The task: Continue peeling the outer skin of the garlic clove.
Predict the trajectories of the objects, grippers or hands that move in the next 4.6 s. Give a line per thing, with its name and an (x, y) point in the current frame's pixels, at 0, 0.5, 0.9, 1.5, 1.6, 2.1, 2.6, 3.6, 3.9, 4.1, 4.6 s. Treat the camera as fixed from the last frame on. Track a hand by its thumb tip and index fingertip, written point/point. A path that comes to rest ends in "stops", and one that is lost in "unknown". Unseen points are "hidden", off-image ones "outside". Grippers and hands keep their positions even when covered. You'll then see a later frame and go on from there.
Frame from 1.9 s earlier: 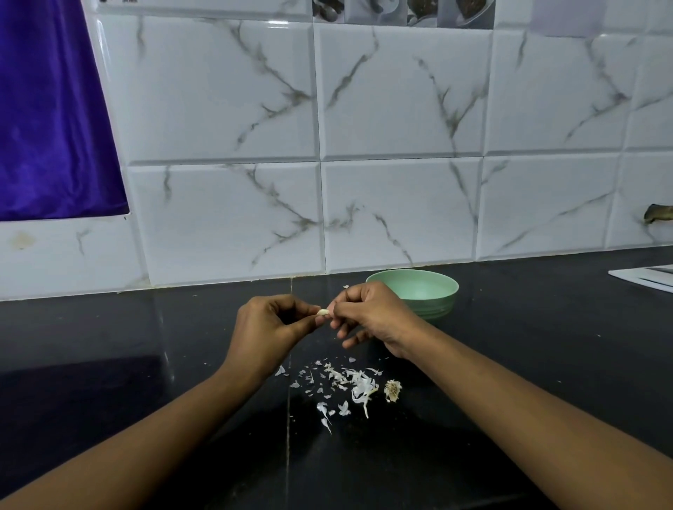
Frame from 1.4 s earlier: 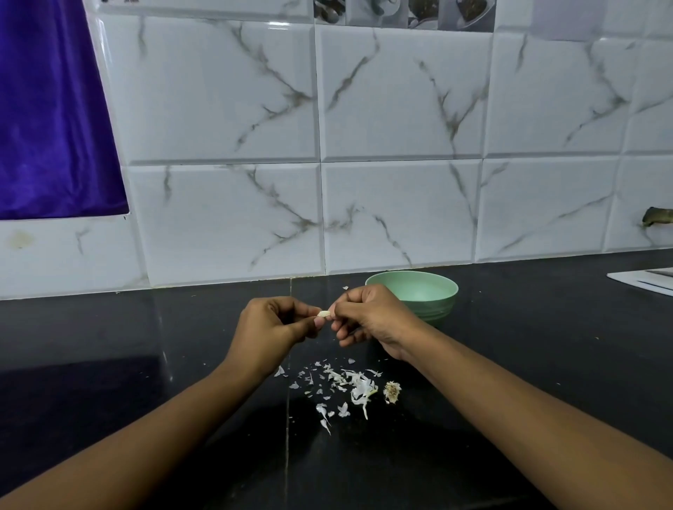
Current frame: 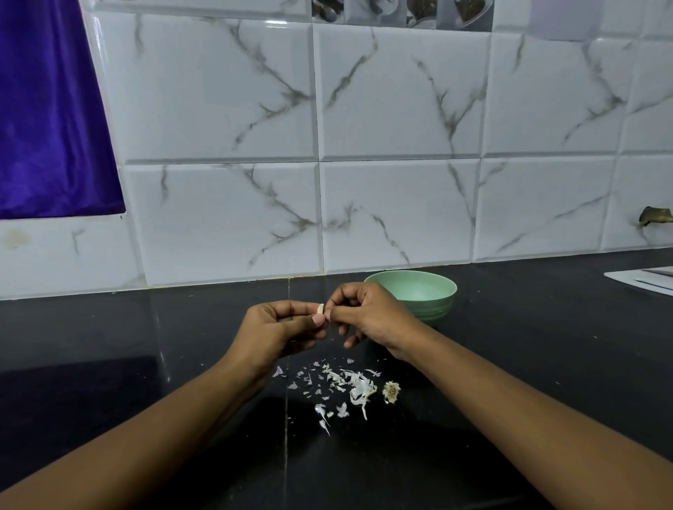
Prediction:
right hand: (324, 313)/(325, 314) (334, 323)/(340, 325) (338, 313)/(330, 311) (325, 317)/(325, 305) (324, 315)/(325, 306) (324, 313)/(326, 305) (327, 311)/(328, 310) (332, 323)/(327, 325) (318, 325)/(324, 316) (319, 316)/(325, 311) (324, 304)/(324, 301)

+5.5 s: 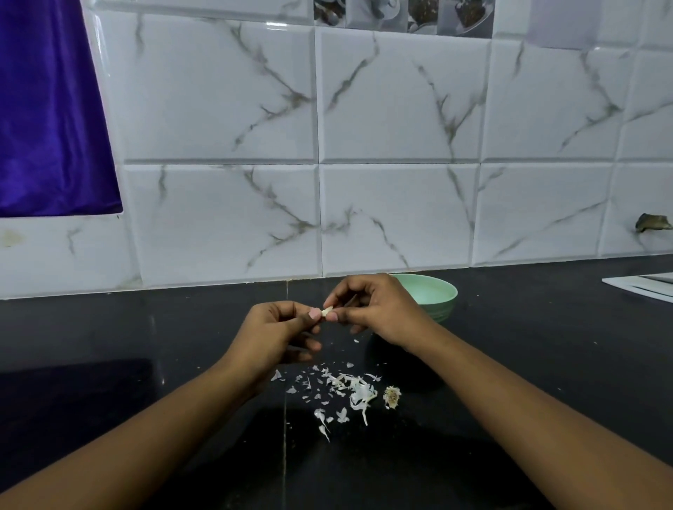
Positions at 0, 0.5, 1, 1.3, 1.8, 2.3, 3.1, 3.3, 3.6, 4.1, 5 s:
right hand: (324, 317)/(325, 308) (321, 298)/(327, 317) (316, 309)/(321, 309) (327, 307)/(324, 307) (325, 305)/(324, 296) (326, 299)/(334, 299) (331, 309)/(345, 298) (322, 304)/(329, 308) (318, 305)/(321, 310) (324, 307)/(324, 302) (331, 301)/(326, 297)

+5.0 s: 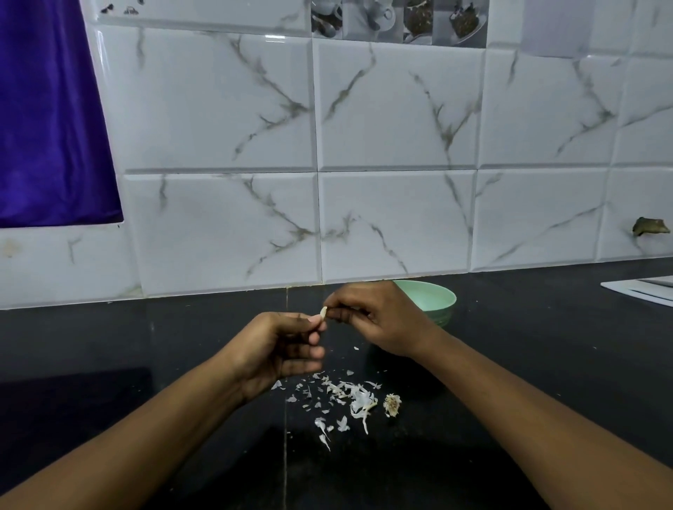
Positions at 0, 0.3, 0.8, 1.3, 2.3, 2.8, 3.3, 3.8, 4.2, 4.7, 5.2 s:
garlic clove: (323, 312) (322, 311) (325, 313) (324, 315) (324, 319) (321, 317) (324, 314) (320, 307) (330, 304) (332, 301) (328, 311)
left hand: (323, 324)/(327, 331) (315, 315)/(317, 325) (318, 319)/(319, 330) (317, 315)/(317, 325) (316, 320)/(318, 329) (315, 317)/(315, 323) (320, 317)/(319, 319) (307, 307)/(308, 318) (313, 322)/(320, 320) (335, 326)/(325, 328) (314, 332)/(325, 314)
right hand: (330, 309)/(325, 306) (329, 314)/(323, 303) (328, 305)/(329, 309) (324, 303)/(322, 313) (338, 323)/(331, 325) (335, 337)/(328, 328) (325, 320)/(324, 311) (323, 308)/(326, 306) (330, 304)/(328, 306) (330, 298)/(325, 311) (328, 312)/(328, 312)

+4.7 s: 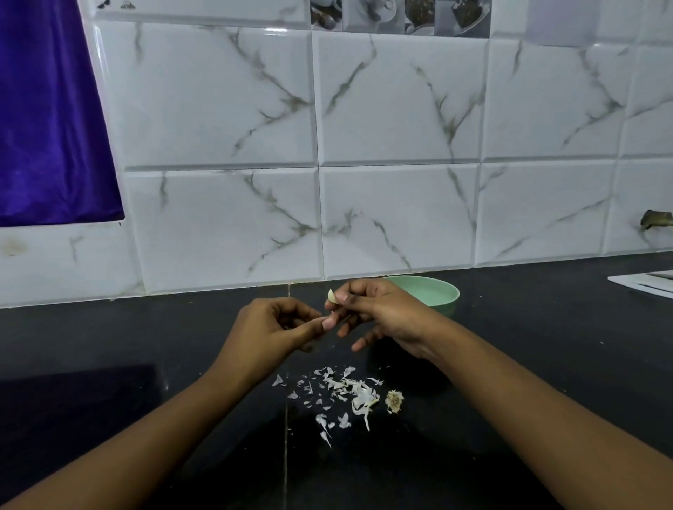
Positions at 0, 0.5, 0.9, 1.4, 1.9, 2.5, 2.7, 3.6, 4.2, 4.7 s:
garlic clove: (332, 297) (328, 306) (325, 318) (323, 316) (319, 319) (324, 317) (324, 320) (338, 309) (342, 315) (377, 297)
left hand: (335, 322)/(325, 324) (315, 328)/(326, 309) (329, 324)/(336, 322) (326, 331)/(320, 322) (327, 331)/(317, 333) (328, 331)/(318, 330) (326, 334)/(321, 335) (315, 338)/(328, 324) (332, 337)/(313, 350) (318, 333)/(321, 338)
right hand: (331, 293)/(326, 306) (329, 308)/(329, 307) (324, 320)/(329, 324) (329, 310)/(323, 309) (312, 329)/(323, 332) (333, 293)/(324, 319) (315, 324)/(320, 323) (331, 309)/(332, 317) (332, 322)/(338, 311) (336, 312)/(331, 303)

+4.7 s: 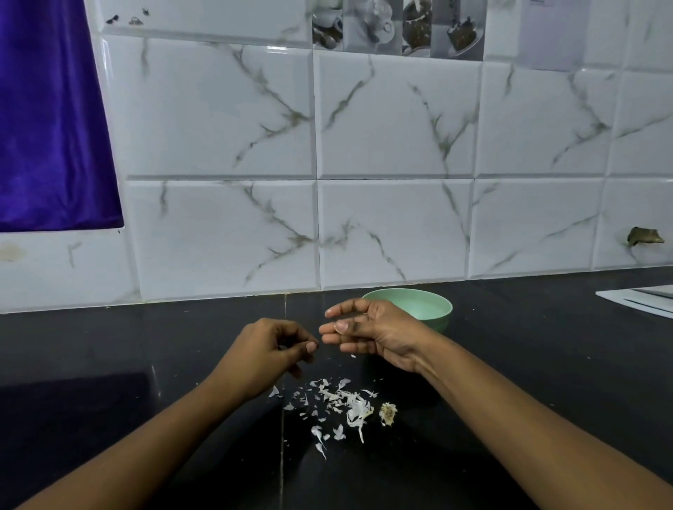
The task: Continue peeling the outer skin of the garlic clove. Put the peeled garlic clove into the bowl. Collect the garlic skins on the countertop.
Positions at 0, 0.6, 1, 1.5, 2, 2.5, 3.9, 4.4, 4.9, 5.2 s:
garlic clove: (372, 311) (405, 295) hidden hidden hidden hidden hidden hidden hidden hidden
pile of white garlic skins: (342, 406) (342, 406) (342, 406) (342, 406) (342, 406) (342, 406) (342, 406) (346, 404) (340, 409) (335, 424)
left hand: (314, 345)/(317, 350) (316, 356)/(322, 353) (321, 345)/(301, 362) (335, 336)/(320, 349) (299, 350)/(319, 336) (320, 337)/(317, 358) (269, 347)/(275, 342) (269, 355)/(257, 343) (294, 331)/(302, 336) (260, 335)/(262, 330)
right hand: (332, 325)/(327, 316) (410, 290)/(403, 255) (360, 298)/(359, 309) (337, 324)/(315, 326) (339, 290)/(304, 321) (339, 293)/(313, 340) (342, 360)/(321, 362) (334, 346)/(333, 336) (357, 339)/(340, 354) (296, 400)/(276, 390)

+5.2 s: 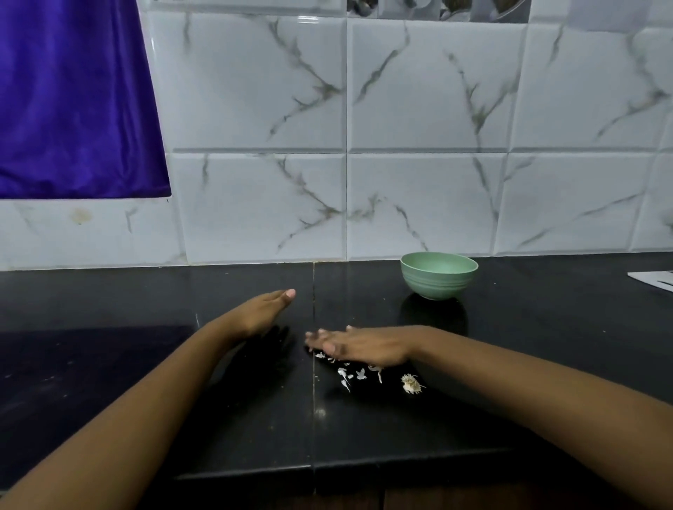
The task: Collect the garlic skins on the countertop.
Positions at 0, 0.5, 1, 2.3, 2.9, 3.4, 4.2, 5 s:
pile of white garlic skins: (357, 370) (366, 372) (373, 374) (375, 372) (374, 376) (381, 383) stops
left hand: (294, 293)/(295, 290) (284, 318)/(281, 298) (313, 344)/(310, 314) (365, 379)/(352, 350) (348, 390)/(351, 359) (316, 365)/(310, 336) (303, 365)/(302, 368) outside
right hand: (325, 345)/(308, 339) (300, 383)/(273, 378) (322, 288)/(320, 294) (406, 342)/(393, 335) (371, 353)/(353, 348) (359, 351)/(337, 363) (364, 340)/(350, 378) (404, 359)/(375, 377)

